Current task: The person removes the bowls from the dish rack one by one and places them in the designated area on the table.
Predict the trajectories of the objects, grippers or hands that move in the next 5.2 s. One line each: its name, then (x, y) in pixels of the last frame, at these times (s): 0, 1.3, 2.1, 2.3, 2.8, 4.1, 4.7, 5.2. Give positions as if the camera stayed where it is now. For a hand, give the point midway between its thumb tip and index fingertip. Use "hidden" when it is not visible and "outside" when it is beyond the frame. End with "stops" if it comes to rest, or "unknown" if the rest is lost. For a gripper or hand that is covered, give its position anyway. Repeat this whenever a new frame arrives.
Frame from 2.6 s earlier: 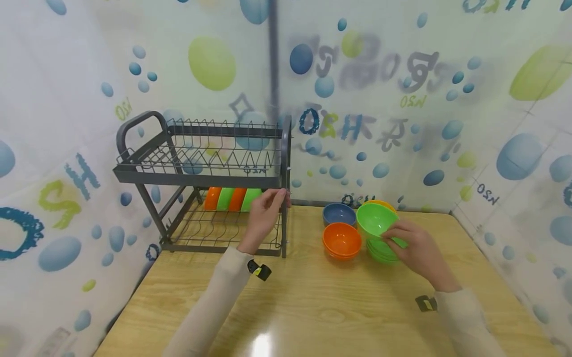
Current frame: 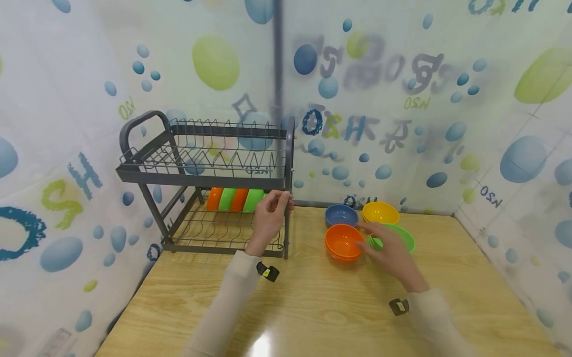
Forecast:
green plastic bowl: (253, 199) (253, 199) (255, 200) (255, 200) (255, 200) (258, 203) (257, 211) (256, 218)
left hand: (286, 196) (273, 191) (251, 186) (249, 188) (239, 196) (242, 203) (238, 217) (238, 228)
right hand: (351, 235) (287, 190) (281, 186) stops

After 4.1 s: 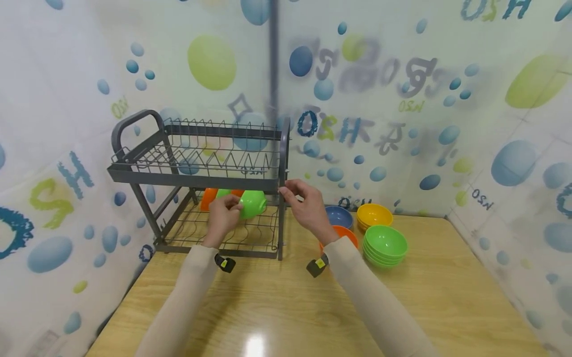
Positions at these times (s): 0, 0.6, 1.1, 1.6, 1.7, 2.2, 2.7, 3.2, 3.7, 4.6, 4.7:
green plastic bowl: (252, 204) (251, 211) (250, 219) (258, 228) (261, 231) (278, 242) (292, 251) (306, 251) (327, 241) (379, 226) (383, 226)
left hand: (236, 204) (232, 218) (232, 229) (234, 242) (235, 245) (253, 256) (269, 261) (287, 264) (281, 228) (279, 199) (279, 199)
right hand: (276, 187) (276, 187) (276, 187) (281, 204) (282, 213) (288, 253) (301, 269) (314, 272) (333, 262) (382, 245) (387, 245)

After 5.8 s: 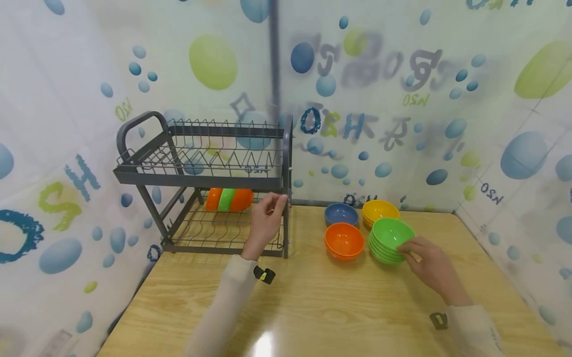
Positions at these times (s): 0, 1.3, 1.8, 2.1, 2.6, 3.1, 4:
left hand: (282, 200) (282, 200) (282, 201) (281, 200) (261, 189) (240, 179) (232, 193)
right hand: (396, 254) (349, 225) (317, 214) (302, 203) (286, 188) (281, 187) (279, 189)

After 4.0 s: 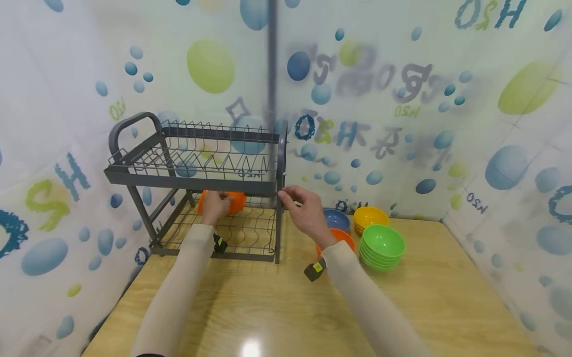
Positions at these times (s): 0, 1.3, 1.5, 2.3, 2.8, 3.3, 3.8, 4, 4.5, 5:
orange plastic bowl: (235, 202) (241, 194) (243, 194) (242, 207) (242, 215) (254, 228) (279, 239) (287, 243) (300, 246) (310, 238)
left hand: (225, 196) (224, 190) (227, 191) (225, 210) (225, 225) (236, 240) (259, 253) (268, 254) (281, 260) (286, 247)
right hand: (274, 193) (274, 194) (274, 194) (274, 193) (276, 197) (287, 220) (297, 251) (302, 262) (309, 269) (319, 261)

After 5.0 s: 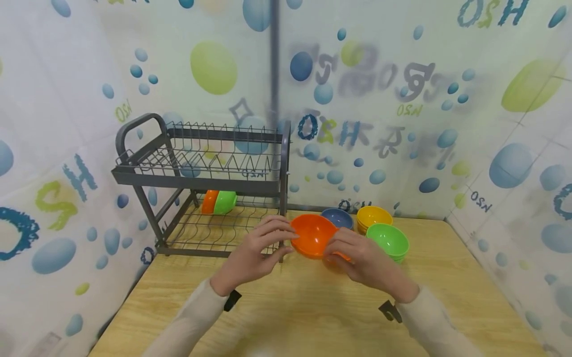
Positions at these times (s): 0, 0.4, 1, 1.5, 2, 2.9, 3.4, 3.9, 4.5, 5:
orange plastic bowl: (314, 236) (325, 226) (334, 225) (337, 233) (340, 238) stops
left hand: (290, 245) (271, 208) (274, 198) (277, 199) (279, 200) (279, 200) (279, 201) (279, 200) (264, 193) (230, 182)
right hand: (322, 260) (331, 250) (335, 245) (336, 251) (337, 257) (332, 254) (317, 234) (301, 209) (286, 193) (277, 190)

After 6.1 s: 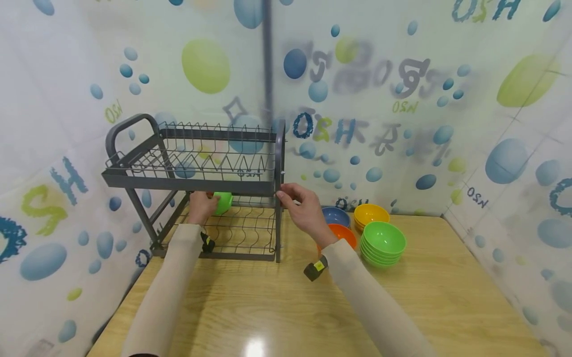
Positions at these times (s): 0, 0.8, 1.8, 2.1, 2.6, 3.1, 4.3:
green plastic bowl: (223, 202) (229, 197) (246, 207) (250, 211) (257, 222) (277, 237) (337, 244)
left hand: (212, 197) (214, 197) (232, 211) (234, 220) (238, 236) (254, 250) (296, 243)
right hand: (273, 190) (273, 190) (273, 190) (274, 191) (279, 205) (291, 245) (343, 267)

